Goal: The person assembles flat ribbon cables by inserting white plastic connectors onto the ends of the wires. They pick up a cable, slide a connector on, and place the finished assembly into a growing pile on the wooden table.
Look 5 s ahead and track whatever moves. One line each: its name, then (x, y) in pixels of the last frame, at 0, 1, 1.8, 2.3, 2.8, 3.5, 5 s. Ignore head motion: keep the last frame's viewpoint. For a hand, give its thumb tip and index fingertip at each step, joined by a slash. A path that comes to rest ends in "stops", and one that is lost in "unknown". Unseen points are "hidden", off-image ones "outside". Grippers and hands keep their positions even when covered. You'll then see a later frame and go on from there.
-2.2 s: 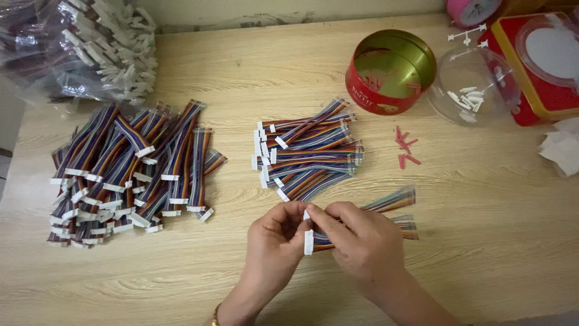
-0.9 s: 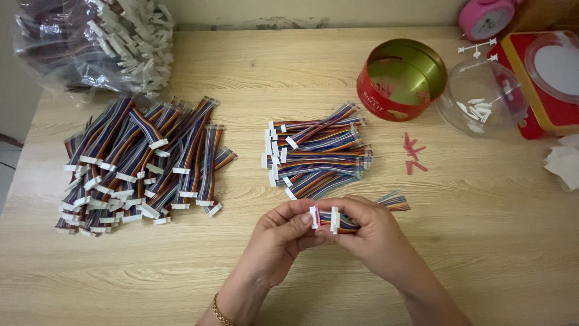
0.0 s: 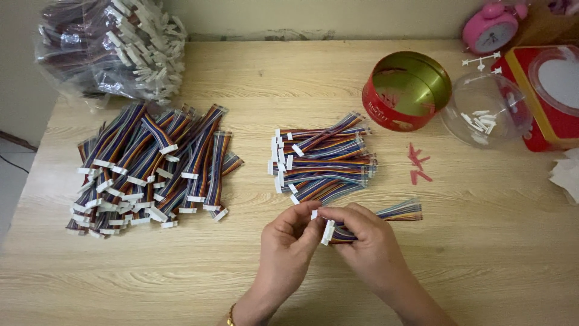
rainbow ribbon cable with thick white connector: (355, 235) (384, 231) (381, 232) (440, 212) (458, 182) (439, 177) (359, 235)
rainbow ribbon cable with white connector: (369, 215) (360, 212) (351, 218) (326, 243) stops
rainbow ribbon cable with white connector: (326, 174) (326, 174) (326, 174) (326, 174) (326, 174) (330, 211) (345, 212)
left hand: (319, 219)/(323, 206) (322, 228)/(326, 212) (326, 242)/(330, 229) (287, 250)/(280, 232) (289, 183)/(278, 169) (292, 211)/(295, 205) (303, 218)/(307, 210)
right hand: (334, 241)/(324, 210) (338, 232)/(351, 232) (341, 243)/(351, 243) (407, 215)/(417, 206) (438, 178)/(447, 175) (424, 174)/(431, 170) (337, 244)/(324, 215)

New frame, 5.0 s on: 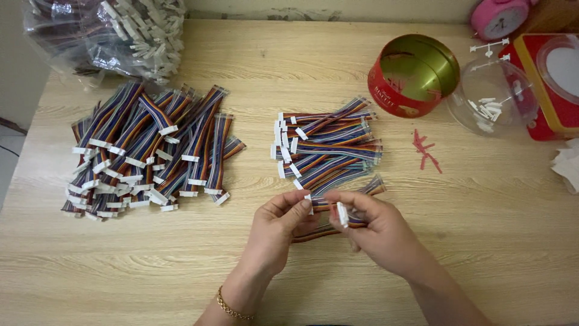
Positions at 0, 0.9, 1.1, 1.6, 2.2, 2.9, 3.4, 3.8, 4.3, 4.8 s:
rainbow ribbon cable with thick white connector: (362, 221) (353, 226) (355, 228) (357, 232) (362, 243) (348, 237) (350, 225) (365, 222) (375, 226) (371, 226)
rainbow ribbon cable with white connector: (347, 198) (364, 208) (371, 207) (367, 209) (378, 215) (362, 213) (359, 203) (352, 200) (352, 210) (355, 214)
small red plastic clip: (332, 209) hidden hidden hidden hidden hidden (306, 204) (314, 212) (323, 224) (323, 224)
left hand: (305, 203)/(309, 195) (314, 211)/(311, 192) (318, 211)/(317, 196) (319, 217)/(318, 198) (322, 221)/(314, 200) (316, 215)/(302, 199) (310, 209)/(301, 190) (307, 205)/(307, 194) (319, 228)/(323, 217) (319, 223)/(325, 213)
right hand: (340, 230)/(327, 200) (343, 233)/(338, 208) (345, 236)/(337, 208) (342, 239)/(327, 206) (333, 234)/(325, 210) (325, 234)/(320, 199) (334, 235)/(319, 196) (334, 223)/(339, 214) (335, 231)/(345, 228) (334, 231)/(345, 226)

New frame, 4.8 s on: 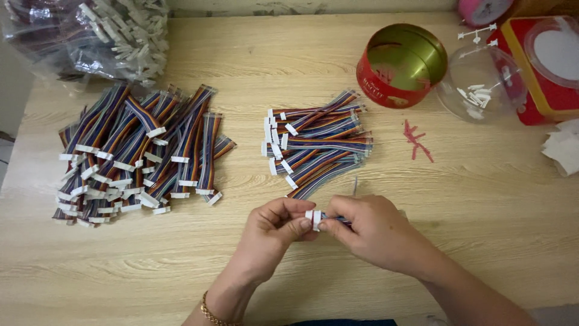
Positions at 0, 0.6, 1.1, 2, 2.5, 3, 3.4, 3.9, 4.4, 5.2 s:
rainbow ribbon cable with thick white connector: (360, 220) (352, 222) (428, 183) (425, 156) (393, 211) (351, 226) (336, 224) (334, 230) (345, 231) (332, 239)
rainbow ribbon cable with white connector: (346, 208) (341, 210) (317, 237) stops
rainbow ribbon cable with white connector: (323, 178) (323, 178) (323, 178) (317, 178) (314, 202) (336, 183) (354, 192) (354, 205) (367, 201) (362, 212)
small red plastic clip: hidden hidden hidden hidden (362, 184) (303, 206) hidden hidden hidden hidden
left hand: (309, 219)/(315, 209) (309, 225)/(315, 215) (285, 219)/(278, 203) (280, 196)/(275, 181) (275, 206)/(273, 201) (289, 205)/(292, 192) (300, 211)/(303, 200) (304, 211)/(301, 194) (305, 215)/(301, 192) (304, 215)/(290, 201)
right hand: (324, 227)/(335, 221) (324, 229)/(338, 226) (396, 185)/(408, 179) (411, 156)/(420, 148) (368, 195)/(361, 175) (336, 236)/(313, 202) (327, 231)/(312, 197) (314, 236)/(312, 196) (320, 243)/(316, 205) (311, 242)/(303, 209)

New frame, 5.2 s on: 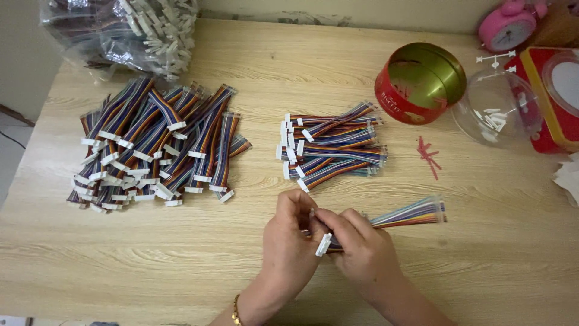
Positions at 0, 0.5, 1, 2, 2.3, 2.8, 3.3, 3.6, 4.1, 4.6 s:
rainbow ribbon cable with thick white connector: (346, 245) (350, 237) (351, 240) (352, 242) (351, 237) (367, 223) (390, 230) (382, 232) (423, 204) (466, 187)
rainbow ribbon cable with white connector: (380, 220) (378, 214) (383, 218) (385, 221) (378, 217) (367, 203) (360, 209) (358, 213) (338, 265) (338, 265)
small red plastic clip: hidden hidden hidden hidden hidden (316, 212) (329, 223) hidden hidden hidden
left hand: (319, 218)/(307, 203) (317, 219)/(303, 191) (321, 217)/(308, 194) (327, 220)/(315, 201) (315, 214)/(305, 194) (308, 206)/(314, 195) (323, 224)/(327, 213) (324, 226)/(329, 215) (288, 229)/(283, 211) (309, 149)/(298, 138)
right hand: (325, 245)/(320, 211) (330, 243)/(321, 205) (336, 245)/(325, 207) (332, 241)/(325, 207) (332, 243)/(324, 204) (345, 228)/(352, 211) (336, 234)/(350, 233) (335, 234)/(351, 236) (394, 206)/(408, 202) (451, 184)/(460, 183)

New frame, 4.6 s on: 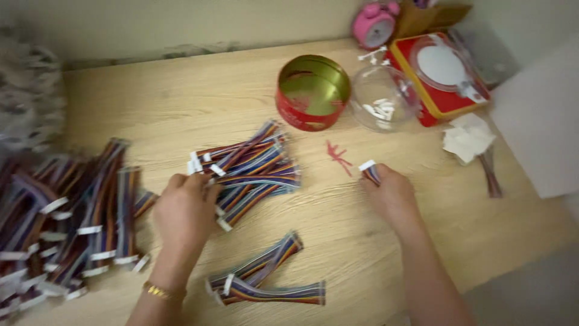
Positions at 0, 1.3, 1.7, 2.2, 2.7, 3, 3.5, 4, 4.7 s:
rainbow ribbon cable with thick white connector: (375, 178) (313, 237) (298, 250) (278, 256) (288, 272) (284, 271) (286, 266) (285, 265) (314, 247)
rainbow ribbon cable with white connector: (256, 180) (269, 234) (275, 231) (284, 231) (306, 240) (298, 242) (292, 241) (293, 239) (283, 237)
small red plastic clip: hidden (281, 223) (261, 243) hidden hidden hidden hidden hidden (253, 256)
left hand: (220, 187)/(207, 179) (233, 246)/(236, 234) (234, 243)/(236, 233) (239, 249)/(241, 239) (248, 262)/(238, 237) (245, 260)/(228, 243) (244, 255)/(223, 240) (244, 254)/(229, 242) (246, 259)/(251, 243)
right hand: (363, 179)/(371, 176) (293, 238)/(277, 216) (273, 261)/(261, 238) (259, 269)/(251, 236) (271, 277)/(247, 252) (264, 276)/(241, 253) (271, 280)/(240, 246) (267, 279)/(244, 244) (267, 266)/(281, 260)

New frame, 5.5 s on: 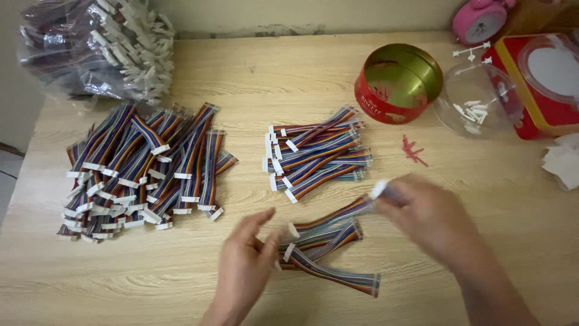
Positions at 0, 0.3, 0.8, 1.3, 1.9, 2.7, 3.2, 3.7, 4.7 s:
rainbow ribbon cable with thick white connector: (399, 198) (444, 167) (437, 160) (452, 183) (377, 237) (338, 234) (348, 233) (345, 242) (340, 242)
rainbow ribbon cable with white connector: (324, 177) (324, 177) (324, 177) (320, 177) (345, 200) (359, 201) (363, 204) (383, 205) (370, 214)
left hand: (285, 236)/(276, 213) (278, 177)/(273, 167) (286, 184)/(282, 177) (273, 194)/(273, 185) (296, 211)/(295, 192) (310, 214)/(308, 203) (309, 217)/(307, 206) (311, 223)/(313, 210) (311, 218)/(292, 205)
right hand: (374, 208)/(382, 202) (426, 167)/(438, 168) (419, 162)/(435, 162) (428, 163)/(425, 163) (353, 215)/(345, 216) (322, 243)/(312, 203) (328, 243)/(312, 208) (337, 247)/(322, 214) (336, 240)/(311, 210)

